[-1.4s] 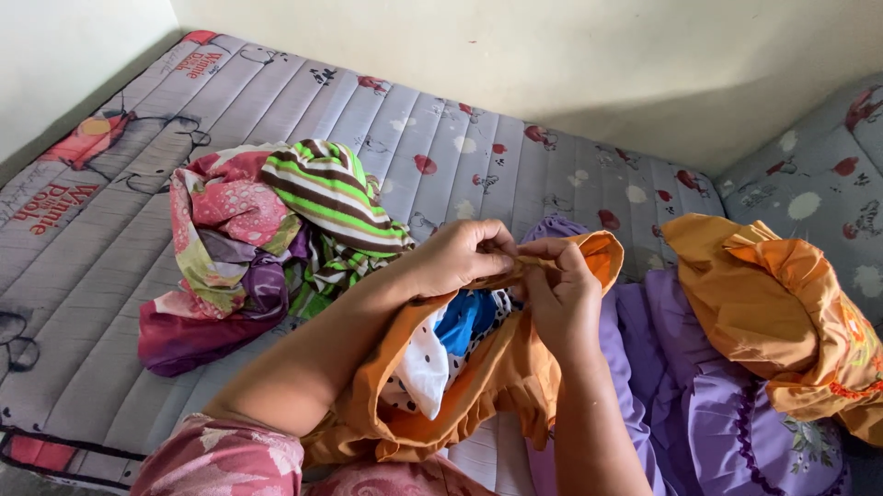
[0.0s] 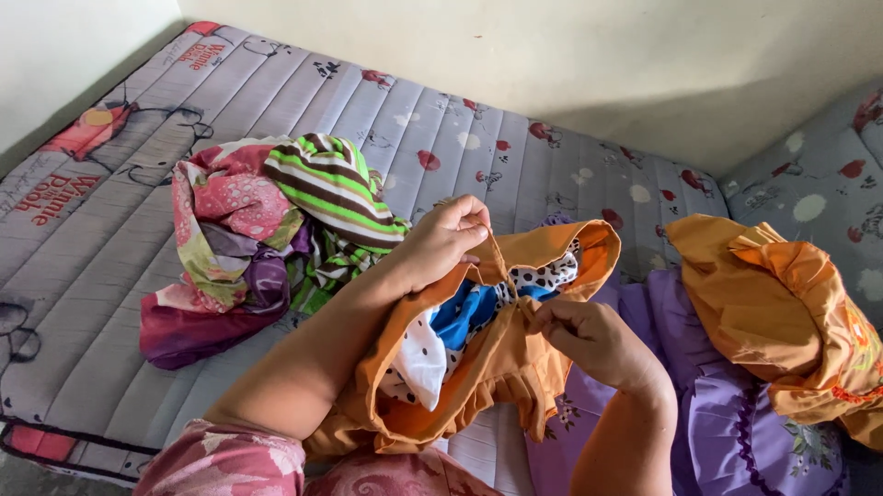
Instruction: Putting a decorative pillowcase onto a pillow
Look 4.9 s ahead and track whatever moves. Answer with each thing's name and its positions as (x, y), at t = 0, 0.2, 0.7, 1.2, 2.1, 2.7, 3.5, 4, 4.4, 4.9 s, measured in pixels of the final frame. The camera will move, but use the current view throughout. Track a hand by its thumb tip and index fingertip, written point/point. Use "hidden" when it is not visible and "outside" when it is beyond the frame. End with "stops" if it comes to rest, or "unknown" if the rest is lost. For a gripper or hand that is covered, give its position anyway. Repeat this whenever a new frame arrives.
left hand: (486, 231)/(486, 229) (480, 227)/(481, 228) (492, 240)/(497, 242) (526, 272)/(529, 267) (507, 298)/(511, 285) (507, 289)/(514, 274) (512, 286)/(507, 269) (508, 284)/(508, 268) (512, 283)/(508, 270) (513, 278)/(499, 268)
right hand: (547, 327)/(536, 326) (544, 334)/(532, 330) (547, 359)/(534, 356) (519, 314)/(512, 302) (525, 303)/(516, 296) (521, 300)/(523, 286) (523, 280)/(528, 266) (540, 285)/(530, 274) (534, 279)/(526, 271) (527, 277)/(523, 273)

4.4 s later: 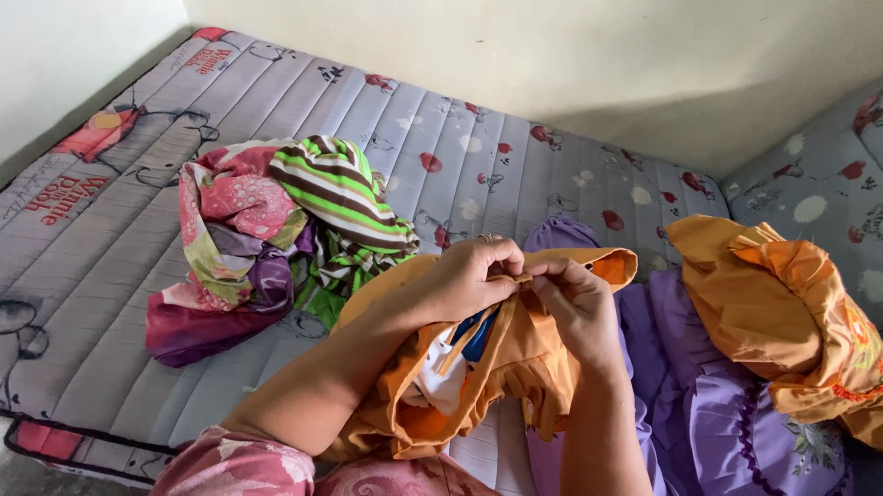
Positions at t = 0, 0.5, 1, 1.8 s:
left hand: (515, 285)/(512, 272) (516, 280)/(503, 270) (516, 296)/(501, 292) (472, 320)/(469, 298)
right hand: (537, 281)/(529, 273) (530, 279)/(526, 275) (542, 276)/(548, 271) (595, 272)/(590, 261)

